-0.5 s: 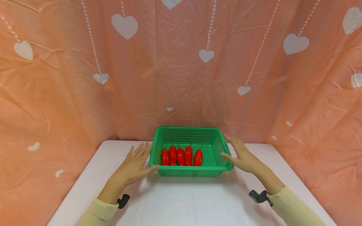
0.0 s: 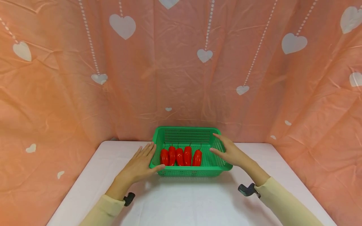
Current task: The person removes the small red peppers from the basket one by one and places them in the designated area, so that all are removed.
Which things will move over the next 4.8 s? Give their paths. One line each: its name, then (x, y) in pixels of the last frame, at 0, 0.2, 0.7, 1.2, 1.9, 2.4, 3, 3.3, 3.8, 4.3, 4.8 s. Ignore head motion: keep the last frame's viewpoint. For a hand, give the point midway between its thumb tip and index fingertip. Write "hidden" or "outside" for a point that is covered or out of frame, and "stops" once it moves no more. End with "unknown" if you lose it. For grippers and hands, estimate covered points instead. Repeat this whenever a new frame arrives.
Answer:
right hand: (210, 141) (206, 141) (200, 143) (198, 146) (198, 150) (197, 152) (195, 155) (195, 155) (195, 156) (195, 156) (196, 153)

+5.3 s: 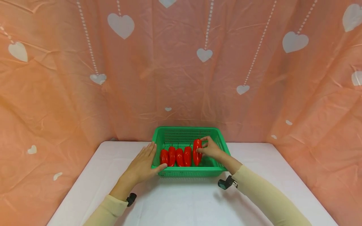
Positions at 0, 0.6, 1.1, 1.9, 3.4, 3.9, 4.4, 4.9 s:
red pepper: (197, 152) (204, 145) (215, 142) (233, 142) (236, 158) (236, 161) stops
right hand: (196, 146) (204, 138) (214, 135) (232, 135) (236, 152) stops

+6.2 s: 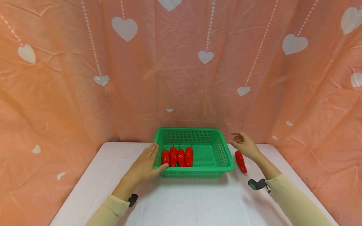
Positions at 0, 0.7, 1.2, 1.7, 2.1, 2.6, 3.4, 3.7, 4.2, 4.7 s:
right hand: (228, 138) (213, 138) (204, 140) (197, 142) (193, 143) (191, 146) (188, 151) stops

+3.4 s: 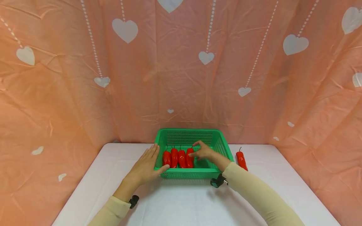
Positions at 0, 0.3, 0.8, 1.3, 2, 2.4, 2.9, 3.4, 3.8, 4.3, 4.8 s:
red pepper: (190, 158) (190, 159) (190, 159) (190, 159) (190, 158) (191, 157) (191, 155) (190, 151) (194, 148) (205, 146) (216, 144)
right hand: (189, 152) (189, 152) (189, 153) (188, 154) (188, 154) (188, 153) (188, 149) (188, 145) (193, 142) (204, 139) (215, 137)

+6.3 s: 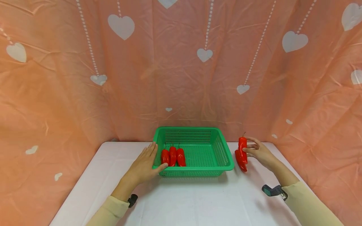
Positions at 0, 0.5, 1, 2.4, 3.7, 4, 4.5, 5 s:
red pepper: (243, 150) (247, 155) (249, 159) stops
right hand: (242, 144) (247, 149) (248, 153) (247, 155) (234, 139) (227, 137) (214, 138) (201, 141)

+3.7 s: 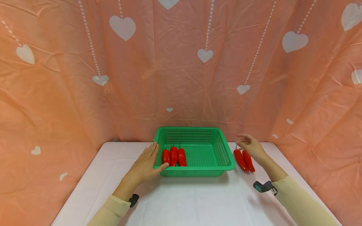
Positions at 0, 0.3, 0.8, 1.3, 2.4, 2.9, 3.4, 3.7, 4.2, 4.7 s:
right hand: (235, 139) (228, 137) (215, 138) (202, 141) (186, 146) (182, 148) (179, 150) (179, 151) (179, 153) (179, 154)

